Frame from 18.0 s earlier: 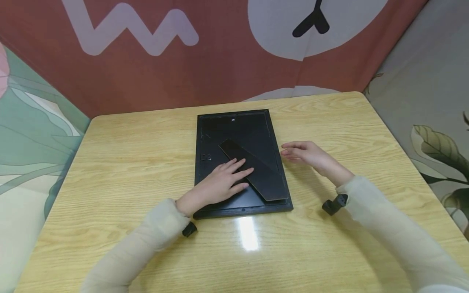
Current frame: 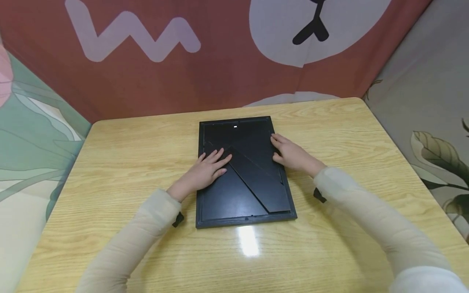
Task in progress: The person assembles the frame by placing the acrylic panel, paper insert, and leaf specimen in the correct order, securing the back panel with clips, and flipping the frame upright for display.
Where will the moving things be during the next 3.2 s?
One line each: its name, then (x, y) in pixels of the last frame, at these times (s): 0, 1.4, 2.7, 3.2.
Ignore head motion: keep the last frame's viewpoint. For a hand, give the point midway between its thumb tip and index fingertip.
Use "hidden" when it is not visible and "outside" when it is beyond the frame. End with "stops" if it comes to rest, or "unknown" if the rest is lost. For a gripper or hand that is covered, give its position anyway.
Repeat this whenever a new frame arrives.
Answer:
right hand: (275, 145) (250, 132) (239, 130) unknown

